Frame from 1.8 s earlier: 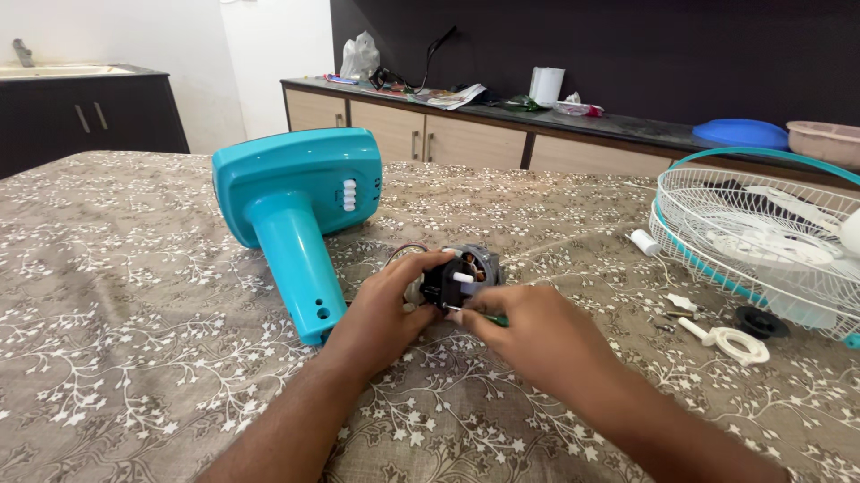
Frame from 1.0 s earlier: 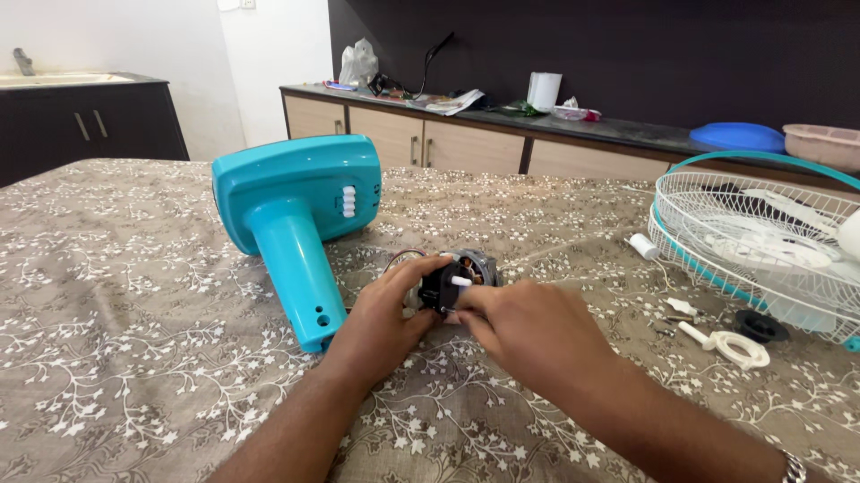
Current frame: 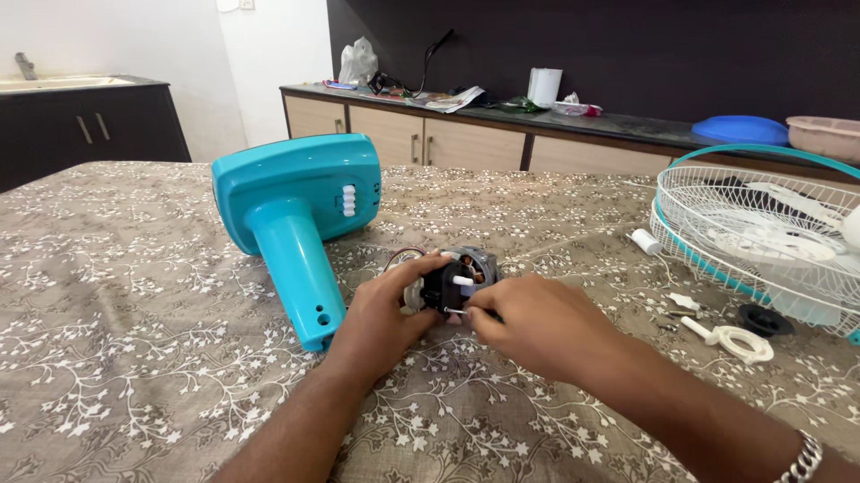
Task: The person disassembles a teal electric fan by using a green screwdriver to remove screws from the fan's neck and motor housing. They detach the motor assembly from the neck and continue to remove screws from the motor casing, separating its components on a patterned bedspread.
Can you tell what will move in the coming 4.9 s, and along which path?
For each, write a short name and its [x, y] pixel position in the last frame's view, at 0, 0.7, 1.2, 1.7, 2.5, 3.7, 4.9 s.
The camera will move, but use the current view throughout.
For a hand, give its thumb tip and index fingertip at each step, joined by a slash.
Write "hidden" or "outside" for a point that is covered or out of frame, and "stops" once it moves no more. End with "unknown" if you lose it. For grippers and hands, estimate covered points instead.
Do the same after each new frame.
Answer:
green screwdriver: [486, 314] [475, 319] [495, 321] [504, 312] [497, 297] [498, 351] [504, 324]
left hand: [437, 316]/[445, 255] [448, 322]/[450, 257] [457, 318]/[459, 254] [457, 319]/[459, 257] [450, 319]/[457, 255] [450, 321]/[456, 257] [457, 327]/[464, 268]
right hand: [476, 318]/[472, 321] [474, 321]/[469, 338] [489, 330]/[489, 330] [482, 324]/[485, 312] [479, 307]/[485, 319] [482, 320]/[460, 335] [484, 331]/[482, 321]

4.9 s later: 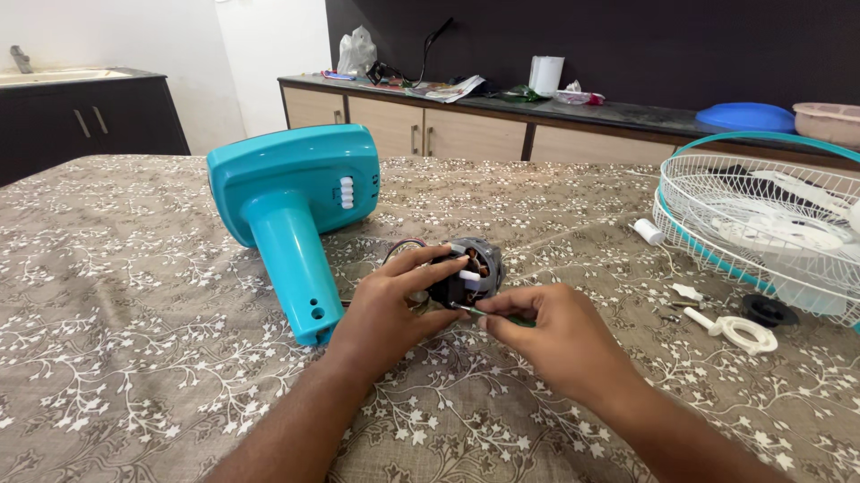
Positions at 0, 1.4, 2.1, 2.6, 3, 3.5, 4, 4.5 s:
green screwdriver: [505, 317] [503, 315] [504, 323] [512, 332] [514, 335] [513, 330] [494, 312] [486, 306]
right hand: [486, 324]/[483, 313] [483, 317]/[481, 303] [487, 304]/[489, 319] [494, 309]/[503, 321] [488, 309]/[475, 322] [487, 306]/[465, 321] [477, 318]/[488, 325] [477, 317]/[485, 316]

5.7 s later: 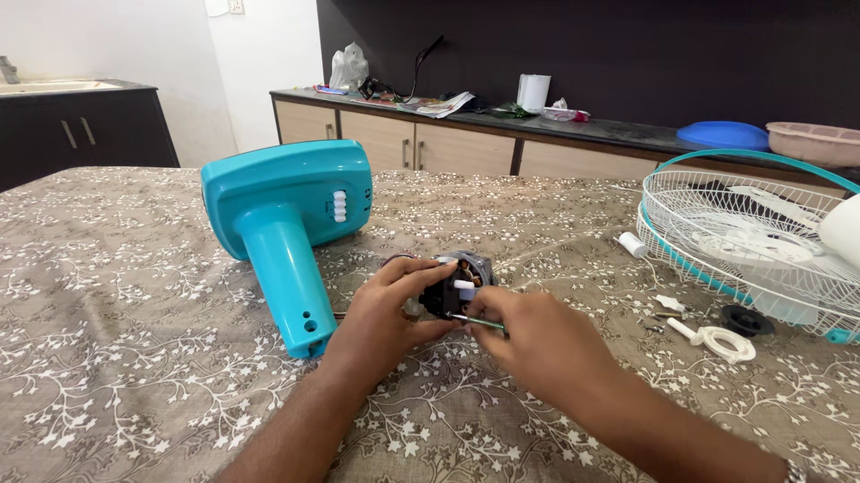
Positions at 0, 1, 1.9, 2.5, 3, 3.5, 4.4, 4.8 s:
small metal screw: hidden hidden [465, 314] [466, 319] [466, 322] [466, 326] stops
right hand: [473, 331]/[479, 322] [455, 322]/[471, 331] [453, 323]/[465, 311] [454, 332]/[461, 314] [455, 333]/[465, 316] [456, 328]/[467, 318] [455, 338]/[464, 323] [457, 333]/[472, 327]

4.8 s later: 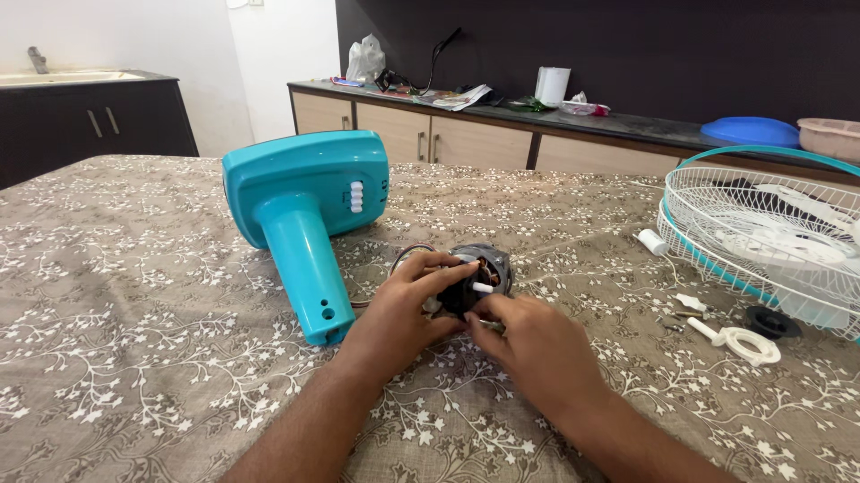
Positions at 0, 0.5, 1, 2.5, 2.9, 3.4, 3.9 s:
black plastic gearbox cover: [464, 294] [464, 294] [459, 296] [471, 293] [470, 293] [496, 284] [637, 270]
small metal screw: [479, 323] [476, 324] hidden [679, 316] [679, 316] [679, 316] hidden
left hand: [461, 329]/[476, 266] [467, 335]/[473, 265] [471, 338]/[473, 271] [462, 331]/[456, 265] [462, 331]/[458, 269] [465, 333]/[454, 266] [463, 323]/[448, 257]
right hand: [471, 325]/[486, 319] [482, 338]/[489, 322] [672, 313]/[680, 310] [458, 327]/[482, 268] [453, 324]/[477, 272] [489, 306]/[491, 268] [630, 295]/[631, 257]

